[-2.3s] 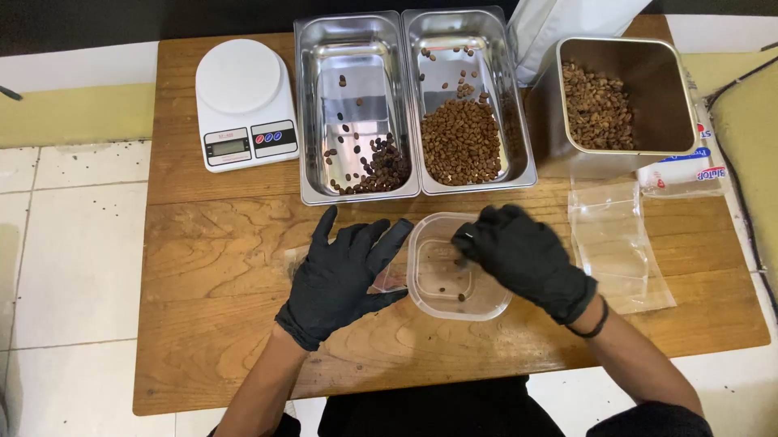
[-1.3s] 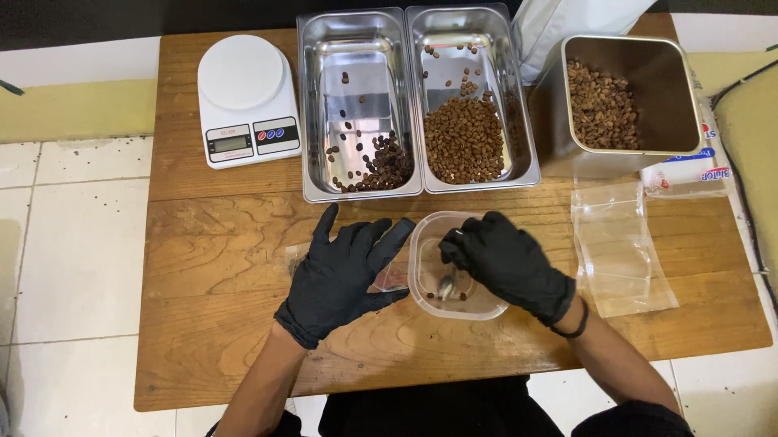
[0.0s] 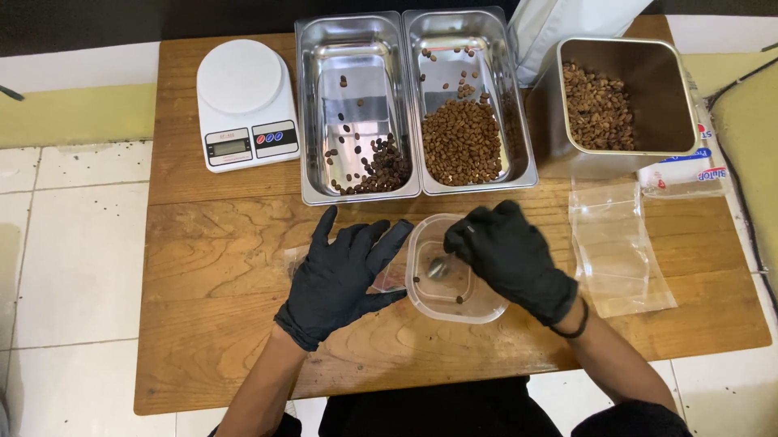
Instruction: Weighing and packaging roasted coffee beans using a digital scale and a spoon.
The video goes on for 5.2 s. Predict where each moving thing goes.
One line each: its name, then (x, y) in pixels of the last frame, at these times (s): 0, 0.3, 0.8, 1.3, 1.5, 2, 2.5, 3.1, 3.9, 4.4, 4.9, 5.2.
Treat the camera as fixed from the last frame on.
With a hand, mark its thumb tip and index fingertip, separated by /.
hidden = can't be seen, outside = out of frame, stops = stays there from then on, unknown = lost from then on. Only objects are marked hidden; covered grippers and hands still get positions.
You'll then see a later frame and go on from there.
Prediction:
clear plastic tub: (458, 269) (458, 269) (458, 269) (458, 269) (458, 269) (502, 235) stops
long metal spoon: (445, 260) (431, 271) (461, 242) (475, 247) (470, 252) (530, 209) (503, 231) stops
clear zip pouch of coffee beans: (387, 276) (386, 276) (386, 276) (383, 276) (382, 275) (371, 270) (371, 293) (377, 310) (384, 321) (385, 323) (386, 327) (388, 331)
left hand: (403, 291)/(407, 226) (404, 290)/(407, 225) (401, 292)/(404, 227) (402, 295)/(400, 220) (397, 294)/(395, 218) (409, 290)/(382, 208) (400, 260)/(365, 185) (378, 265)/(362, 210) (403, 279)/(384, 229) (379, 273)/(364, 234) (390, 284)/(375, 238) (391, 290)/(371, 239)
right hand: (451, 240)/(456, 228) (436, 248)/(440, 229) (474, 244)/(474, 229) (485, 240)/(487, 233) (480, 241)/(484, 238) (534, 200)/(536, 179) (558, 199)/(591, 152) (419, 288)/(406, 281) (394, 281)/(395, 268) stops

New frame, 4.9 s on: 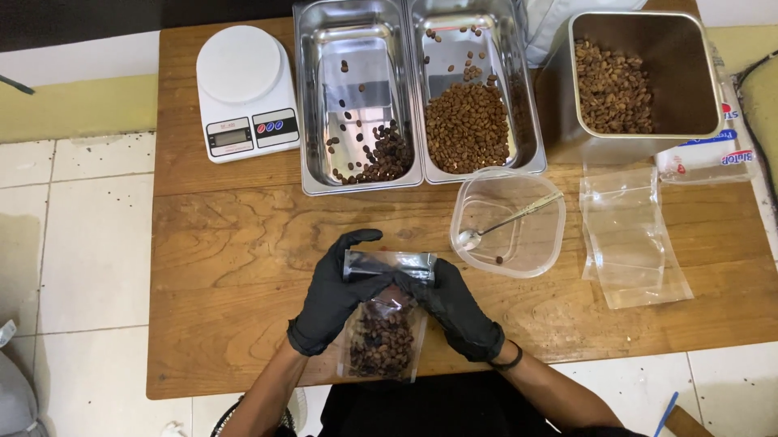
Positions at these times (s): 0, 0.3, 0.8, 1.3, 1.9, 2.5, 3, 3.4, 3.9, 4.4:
clear zip pouch of coffee beans: (385, 318) (388, 322) (380, 329) (377, 333) (369, 300) (340, 281) (340, 286) (354, 271) (343, 282) (332, 276)
left hand: (389, 276)/(374, 229) (391, 281)/(371, 229) (354, 274)/(346, 251) (371, 280)/(356, 239) (366, 322)/(367, 262) (343, 309)/(322, 227) (303, 270)/(330, 232) (357, 297)/(353, 254) (345, 294)/(331, 249) (385, 285)/(359, 246)
right hand: (392, 272)/(390, 263) (392, 269)/(395, 264) (419, 282)/(409, 293) (405, 283)/(386, 264) (406, 254)/(399, 261) (361, 277)/(349, 270) (359, 283)/(364, 293) (372, 302)/(361, 284) (379, 313)/(369, 295) (401, 303)/(390, 271)

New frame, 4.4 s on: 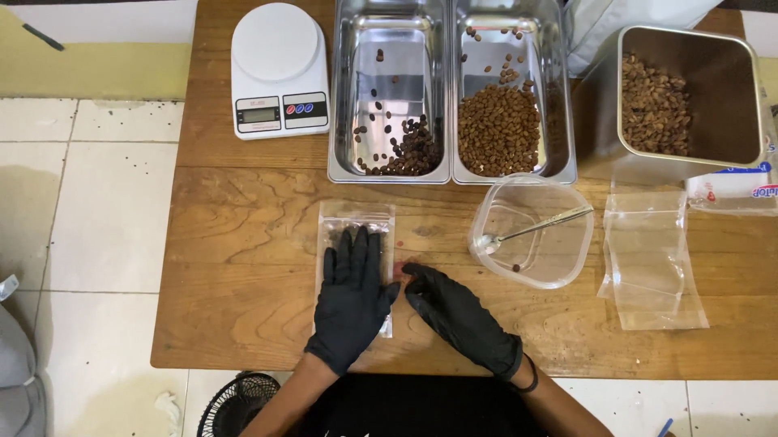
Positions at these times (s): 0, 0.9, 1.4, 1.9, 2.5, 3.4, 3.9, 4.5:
clear zip pouch of coffee beans: (355, 265) (356, 267) (298, 250) (263, 238) (272, 232) stops
white digital kitchen scale: (280, 73) (280, 73) (280, 73) (280, 73) (280, 73) (280, 63) (231, 48) (376, 286)
left hand: (397, 280)/(376, 237) (382, 275)/(376, 236) (319, 254)/(312, 212) (297, 232)/(283, 192) (303, 71)/(236, 16) (305, 61)/outside (227, 35)/outside (379, 309)/(340, 209)
right hand: (413, 298)/(405, 266) (385, 313)/(385, 270) (381, 328)/(378, 279) (386, 328)/(377, 279) (421, 322)/(415, 274) (418, 325)/(418, 264) (441, 331)/(425, 291) (595, 253)/(609, 216)

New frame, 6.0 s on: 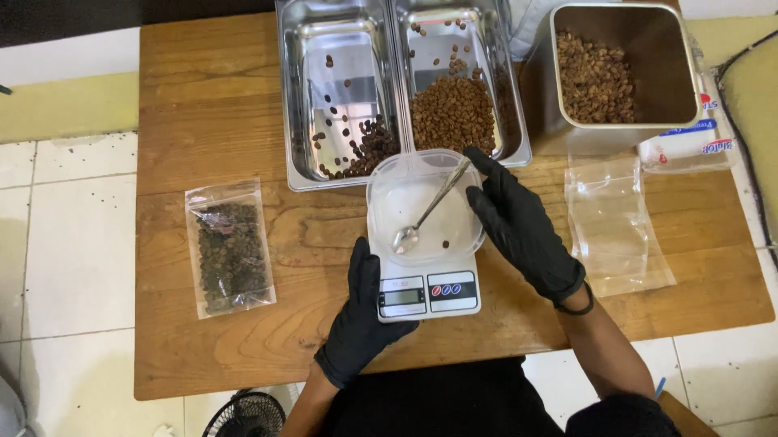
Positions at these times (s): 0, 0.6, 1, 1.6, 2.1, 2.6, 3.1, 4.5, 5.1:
long metal spoon: (432, 206) (432, 206) (432, 206) (416, 223) (560, 290) (482, 323) (486, 325) (469, 278) (489, 248)
left hand: (421, 316)/(371, 261) (419, 316)/(369, 257) (418, 318)/(369, 254) (417, 318)/(366, 255) (415, 321)/(364, 256) (409, 325)/(346, 242) (227, 258)/(265, 251) (345, 258)/(368, 256) (352, 230)/(354, 215)
right hand: (472, 193)/(470, 150) (433, 293)/(479, 227) (436, 292)/(477, 228) (428, 192)/(424, 202) (548, 293)/(531, 289) (459, 303)/(454, 290) (464, 300)/(458, 287) (459, 287)/(485, 278) (481, 290)/(489, 269)

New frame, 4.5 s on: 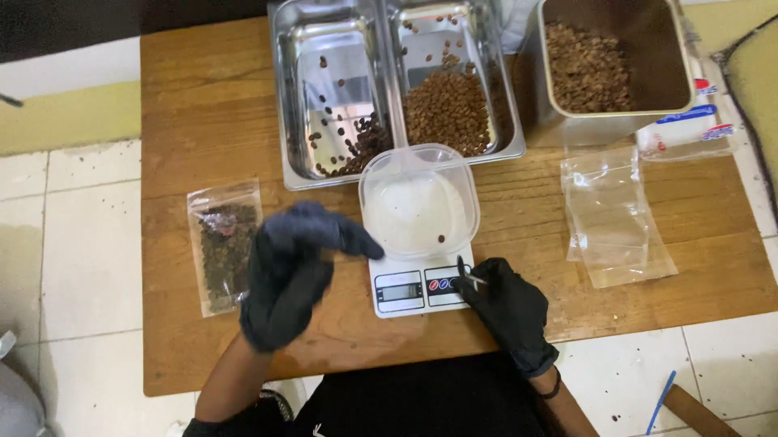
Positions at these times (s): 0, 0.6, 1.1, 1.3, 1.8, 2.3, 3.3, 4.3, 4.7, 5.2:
long metal spoon: (468, 274) (486, 244) (506, 211) (476, 182) (442, 191) (438, 216) (509, 162) (398, 65) (533, 107) (482, 116)
left hand: (329, 254)/(353, 253) (350, 229)/(351, 215) (395, 269)/(361, 186) (396, 268)/(357, 189) (401, 284)/(352, 168) (400, 273)/(356, 171) (236, 180)/(230, 148) (243, 197)/(237, 174) (309, 224)/(316, 202) (383, 257)/(354, 203)
right hand: (457, 283)/(484, 274) (478, 285)/(486, 265) (558, 226)/(521, 198) (530, 198)/(501, 175) (455, 187)/(434, 171) (433, 203)/(427, 197) (556, 91)/(521, 93) (399, 61)/(384, 43) (605, 83)/(598, 90) (544, 115)/(517, 108)

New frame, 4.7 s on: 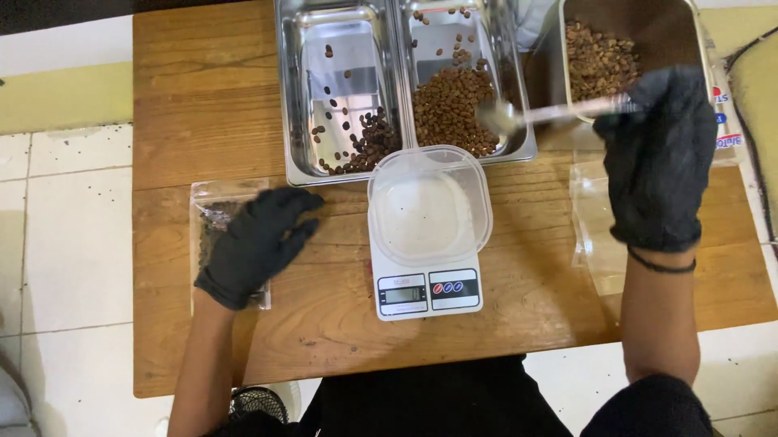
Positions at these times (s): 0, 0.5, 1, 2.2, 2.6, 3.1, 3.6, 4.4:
long metal spoon: (553, 112) (499, 118) (485, 126) (512, 162) (515, 169) (505, 114) (473, 109) (497, 133)
left hand: (315, 223)/(323, 201) (393, 261)/(363, 203) (376, 261)/(344, 188) (357, 242)/(361, 227) (395, 265)/(364, 187) (417, 245)/(399, 177) (426, 253)/(393, 184) (416, 260)/(376, 176)
right hand: (636, 91)/(626, 98) (566, 121)/(536, 112) (509, 122)/(504, 124) (620, 153)/(568, 174) (604, 171)/(587, 195) (568, 114)/(535, 112) (485, 118)/(492, 106) (542, 115)/(508, 125)

